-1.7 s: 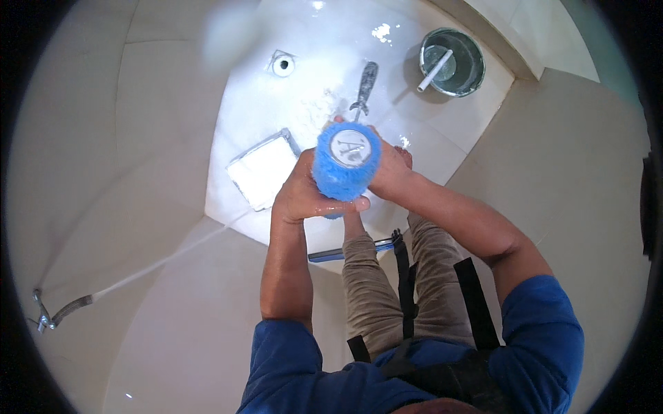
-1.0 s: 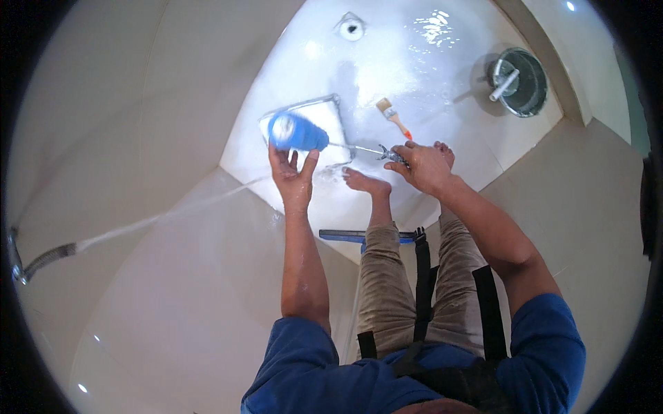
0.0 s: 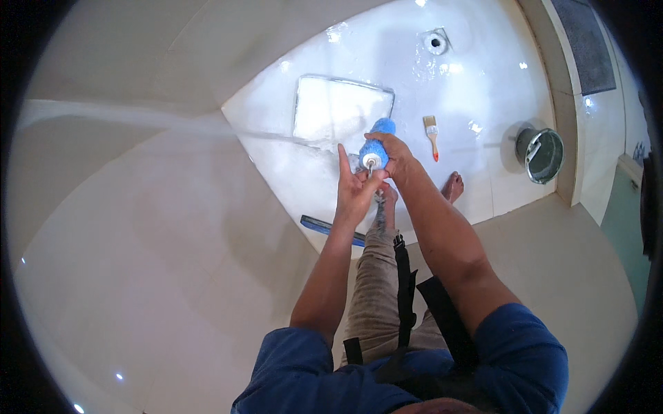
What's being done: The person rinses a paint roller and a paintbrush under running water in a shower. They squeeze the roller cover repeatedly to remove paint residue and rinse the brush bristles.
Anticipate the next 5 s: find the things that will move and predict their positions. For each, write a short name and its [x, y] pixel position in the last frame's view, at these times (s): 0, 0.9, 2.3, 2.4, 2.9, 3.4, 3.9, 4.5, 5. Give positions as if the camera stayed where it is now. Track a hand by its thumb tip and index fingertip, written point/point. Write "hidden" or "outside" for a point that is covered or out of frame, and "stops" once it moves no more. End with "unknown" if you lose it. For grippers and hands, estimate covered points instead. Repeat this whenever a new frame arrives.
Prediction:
blue paint roller: [378, 143] [377, 101] [307, 132] [307, 133] [303, 135] [305, 136] [306, 135] [321, 110] [351, 81]
left hand: [378, 170]/[353, 148] [336, 154]/[330, 147] [280, 143]/[291, 153] [280, 144]/[291, 153] [274, 148]/[287, 154] [277, 147]/[287, 151] [281, 146]/[291, 149] [278, 161]/[290, 164] [301, 133]/[312, 125]
right hand: [366, 132]/[366, 141] [362, 93]/[372, 95] [315, 121]/[315, 122] [316, 122]/[315, 124] [308, 125]/[323, 121] [310, 125]/[319, 120] [318, 124]/[313, 131] [308, 137]/[315, 132] [315, 139]/[329, 110]

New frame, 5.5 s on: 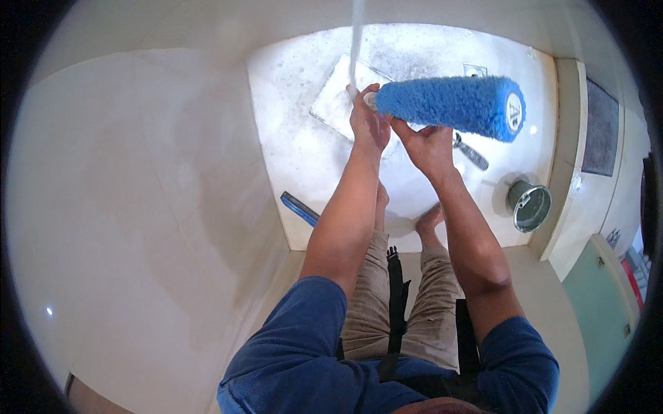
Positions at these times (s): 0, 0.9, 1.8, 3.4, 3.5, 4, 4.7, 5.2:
blue paint roller: [440, 103] [439, 151] [464, 174] [426, 128] [413, 124] [370, 97] [368, 100] [357, 110]
left hand: [350, 88]/[377, 88] [373, 122]/[386, 126] [397, 140]/[404, 142] [384, 143]/[396, 151] [377, 142]/[389, 148] [331, 124]/[345, 127] [346, 92]/[358, 107] [337, 96]/[361, 110]
right hand: [391, 118]/[398, 105] [509, 137]/[491, 132] [546, 162]/[528, 141] [469, 145]/[463, 141] [452, 156]/[452, 151] [413, 166]/[424, 172] [407, 158]/[427, 173] [404, 163]/[420, 180]

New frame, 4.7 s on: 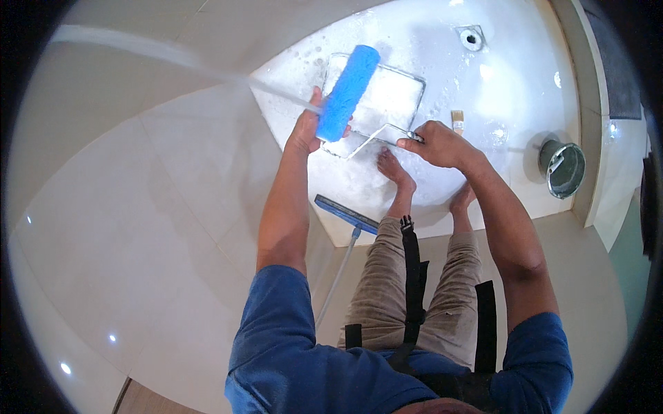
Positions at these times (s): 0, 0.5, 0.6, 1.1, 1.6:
blue paint roller: [347, 93] [341, 106] [345, 101] stops
left hand: [325, 92]/[346, 100] [320, 96]/[351, 103] [326, 89]/[347, 99] [319, 88]/[310, 101] [308, 75]/[317, 93]

